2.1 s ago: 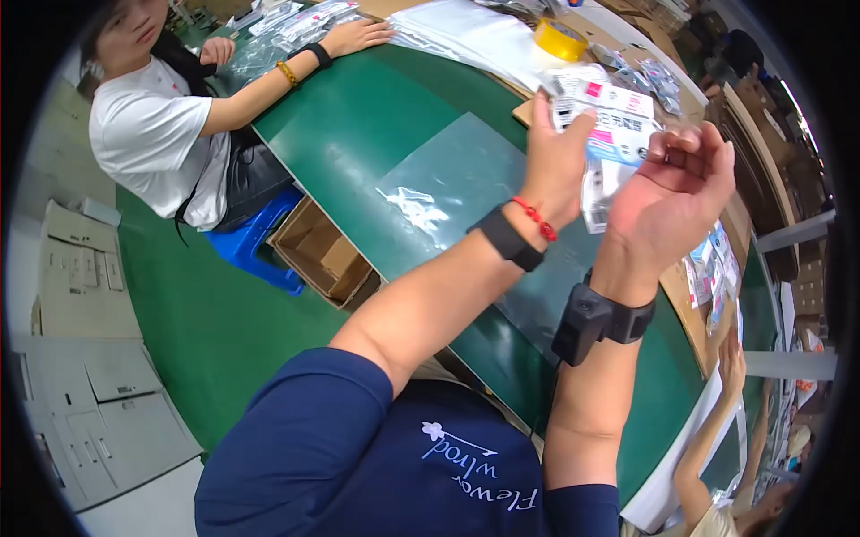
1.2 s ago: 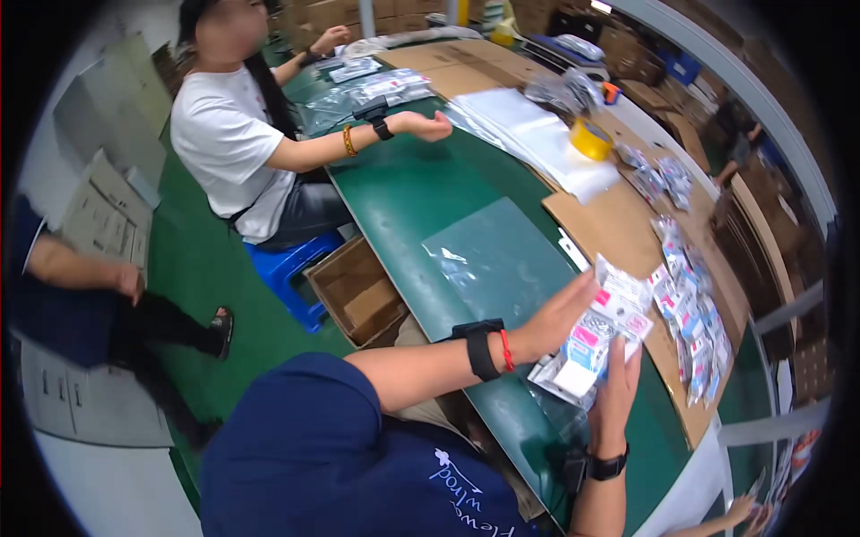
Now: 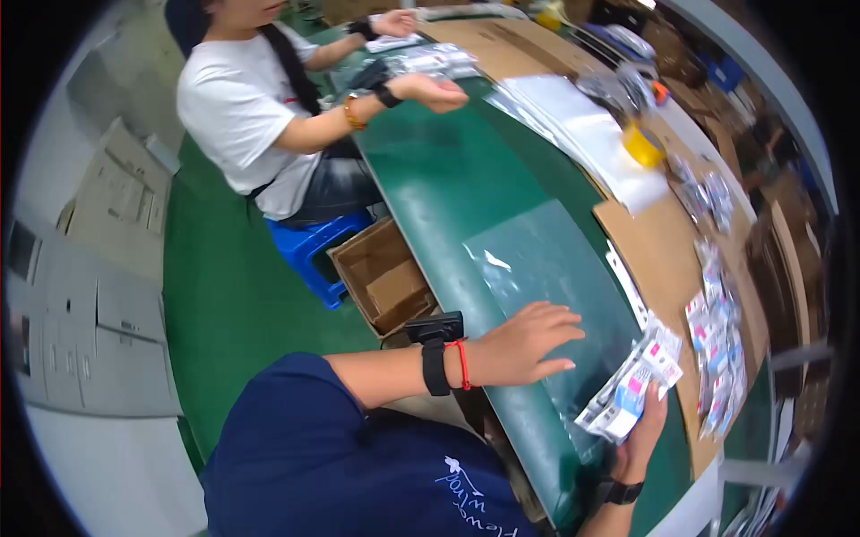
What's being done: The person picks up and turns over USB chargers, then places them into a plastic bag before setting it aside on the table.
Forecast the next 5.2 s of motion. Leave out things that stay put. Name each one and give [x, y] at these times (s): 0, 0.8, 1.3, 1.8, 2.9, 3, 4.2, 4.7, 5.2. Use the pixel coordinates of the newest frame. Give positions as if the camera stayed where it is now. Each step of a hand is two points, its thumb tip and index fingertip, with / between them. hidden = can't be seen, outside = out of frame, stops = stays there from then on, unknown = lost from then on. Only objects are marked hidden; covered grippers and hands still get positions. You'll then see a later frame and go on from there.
bunch of USB charger packs: [632, 383] [682, 335] [672, 283] [671, 266] [644, 415] [637, 424] [607, 422] [579, 424] [584, 390]
clear plastic bag: [551, 302] [551, 302] [551, 302] [551, 302] [546, 321] [550, 322] [533, 331] [534, 350] [548, 359]
left hand: [568, 363]/[578, 331] [595, 436]/[624, 431] [617, 430]/[656, 395] [625, 416]/[653, 378] [600, 379]/[594, 375] [601, 377]/[594, 373] [591, 403]/[590, 397] [610, 434]/[611, 427] [610, 448]/[613, 441]
right hand: [652, 383]/[649, 366] [700, 328]/[694, 315] [691, 275]/[686, 269] [689, 265]/[687, 266] [667, 403]/[668, 385] [660, 411]/[661, 393] [623, 413]/[619, 401] [599, 420]/[600, 400] [601, 413]/[606, 395]

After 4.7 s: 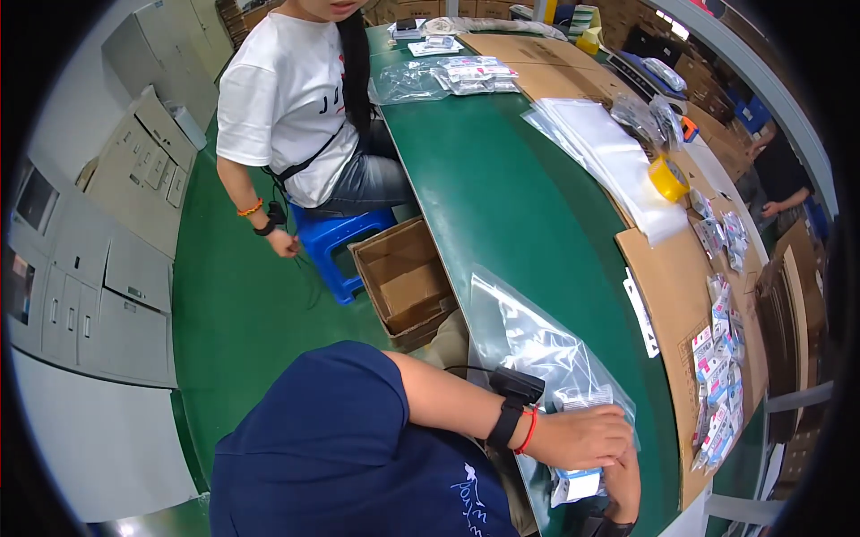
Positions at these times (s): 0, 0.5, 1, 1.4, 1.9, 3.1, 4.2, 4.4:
bunch of USB charger packs: [580, 450] [590, 417] [606, 414] [611, 405] [607, 385] [572, 329] [564, 314] [564, 314]
clear plastic bag: [554, 369] [565, 380] [592, 396] [591, 395] [601, 395] [574, 396] [572, 396] [574, 380]
left hand: [610, 463]/[612, 456] [608, 477]/[612, 470] [550, 475]/[570, 480] [579, 455]/[587, 457] [574, 482]/[570, 476] [579, 479]/[609, 467] [547, 408]/[583, 382] [546, 406]/[583, 376]
right hand: [599, 449]/[602, 429] [602, 443]/[609, 426] [621, 411]/[613, 402] [626, 402]/[618, 394] [628, 383]/[615, 377] [574, 366]/[566, 366] [593, 496]/[587, 485] [614, 504]/[612, 496]

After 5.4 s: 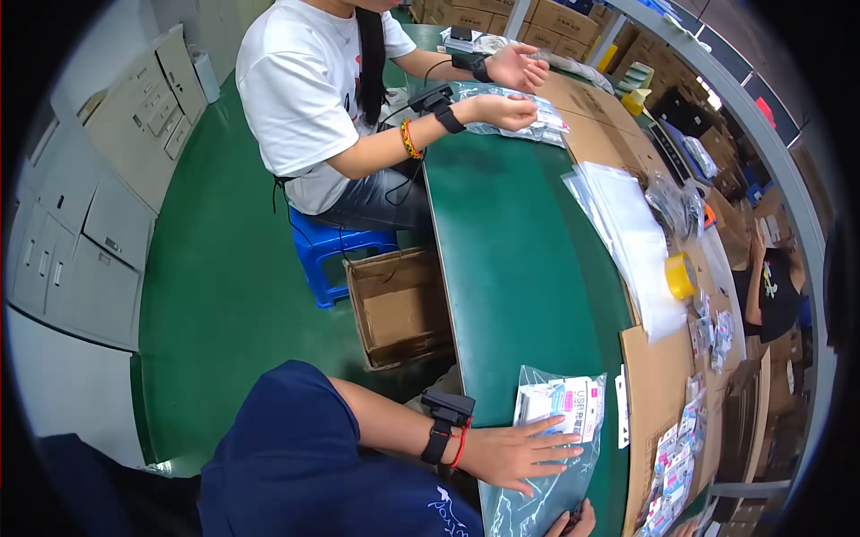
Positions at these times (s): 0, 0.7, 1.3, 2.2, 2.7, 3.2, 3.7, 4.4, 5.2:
left hand: [525, 497]/[565, 467] [535, 491]/[576, 460] [424, 117]/[465, 145] [426, 202]/[457, 179] [423, 219]/[463, 204] [405, 217]/[398, 167] [404, 247]/[407, 230] [407, 245]/[410, 212] [503, 225]/[506, 175]
right hand: [569, 514]/[588, 503] [573, 514]/[590, 504] [584, 502]/[603, 490] [585, 499]/[598, 487] [586, 500]/[598, 488] [586, 501]/[598, 488] [589, 505]/[600, 488] [591, 507]/[603, 491] [585, 501]/[595, 487]

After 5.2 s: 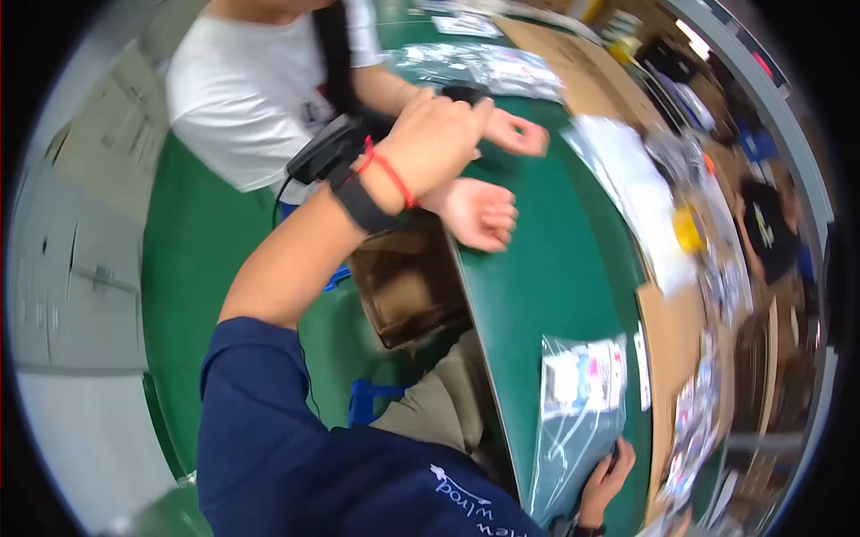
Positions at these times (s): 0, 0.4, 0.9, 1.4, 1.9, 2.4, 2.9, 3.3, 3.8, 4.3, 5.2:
bunch of USB charger packs: hidden hidden hidden hidden hidden hidden hidden hidden [684, 395] [669, 382] [687, 393]
left hand: [508, 189]/[504, 134] [570, 436]/[600, 413] [597, 398]/[622, 348] [595, 373]/[604, 327] [598, 338]/[601, 295] [573, 407]/[604, 384] [590, 419]/[616, 387] [586, 413]/[606, 383] [609, 451]/[635, 431] [647, 411]/[669, 371] [654, 366]/[656, 355]
right hand: [614, 457]/[622, 442] [598, 465]/[611, 447] [594, 461]/[618, 438] [596, 461]/[619, 439] [615, 462]/[634, 444] [572, 503]/[586, 484] [642, 459]/[655, 441] unknown

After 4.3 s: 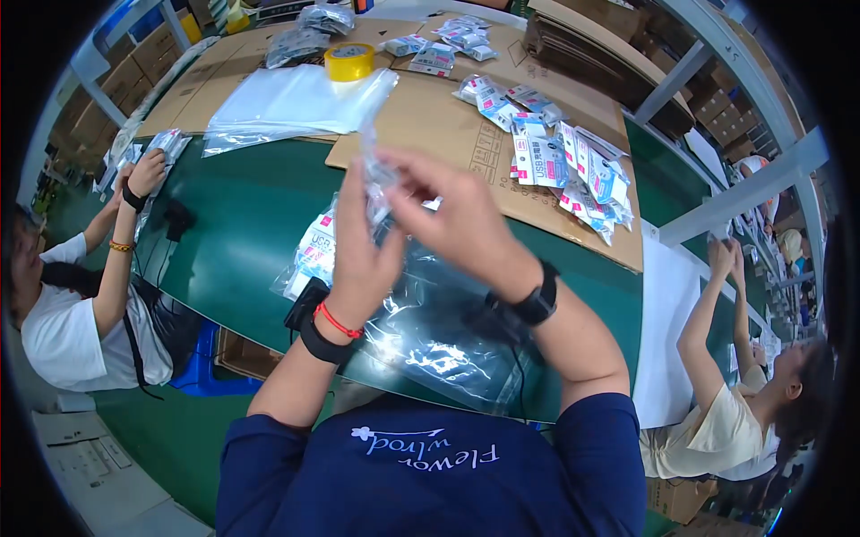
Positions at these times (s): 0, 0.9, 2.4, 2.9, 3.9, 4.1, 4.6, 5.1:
clear plastic bag: [410, 315] [410, 315] [410, 315] [410, 315] [411, 294] [402, 288] [396, 290] [380, 278]
bunch of USB charger packs: [376, 181] [362, 169] [420, 240] [496, 251] [460, 304] [420, 320] [344, 260] [319, 235]
left hand: [409, 222]/[374, 174] [321, 201]/[340, 185] [432, 261]/[417, 227] [468, 278]/[455, 256] [508, 358]/[508, 353] [511, 365]/[514, 355] [506, 384]/[517, 370] [500, 392]/[499, 379]
right hand: [399, 186]/[392, 151] [475, 173]/[469, 119] [487, 213]/[463, 186] [528, 230]/[531, 199] [476, 322]/[466, 300] [442, 309]/[431, 293] [415, 244]/[408, 238] [411, 242]/[397, 235]

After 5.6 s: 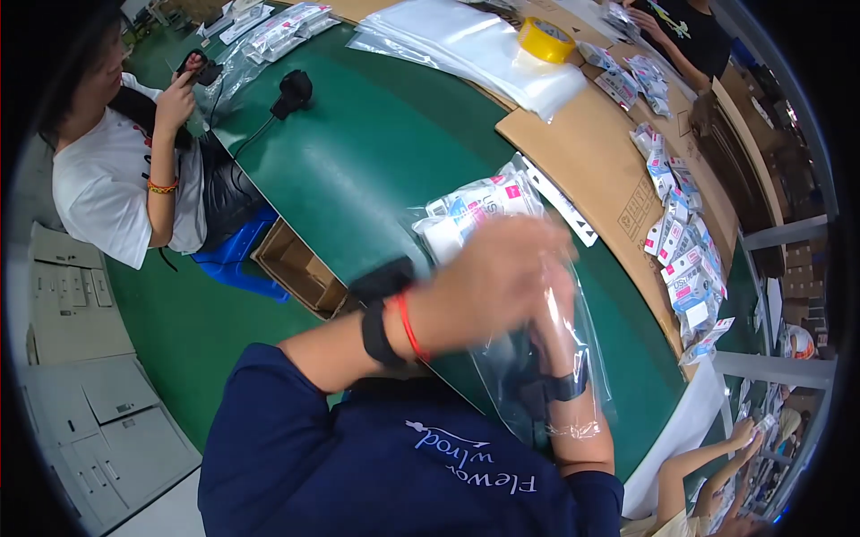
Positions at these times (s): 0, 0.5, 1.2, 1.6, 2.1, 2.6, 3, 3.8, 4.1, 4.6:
clear plastic bag: [524, 309] [521, 295] [499, 280] [503, 275] [479, 237] [472, 243] stops
bunch of USB charger packs: [484, 217] [480, 231] [462, 222] [458, 221] [413, 171] stops
bunch of USB charger packs: hidden hidden hidden hidden hidden hidden [668, 240] [669, 224] [654, 187] [547, 204]
left hand: [557, 279]/[565, 248] [490, 187]/[481, 180] [478, 192]/[468, 155] [493, 215]/[486, 154] [483, 207]/[485, 153] [489, 197]/[492, 138] [557, 338]/[584, 285] [523, 331]/[549, 304] [587, 302]/[611, 227] [556, 229]/[565, 189]
right hand: [523, 250]/[512, 242] [524, 232]/[511, 222] [509, 224]/[500, 232] [514, 231]/[504, 224] [521, 285]/[511, 265] [636, 332]/[622, 330] [703, 243]/[691, 261] [664, 240]/[668, 224] [681, 208]/[679, 198] [555, 299]/[570, 246]

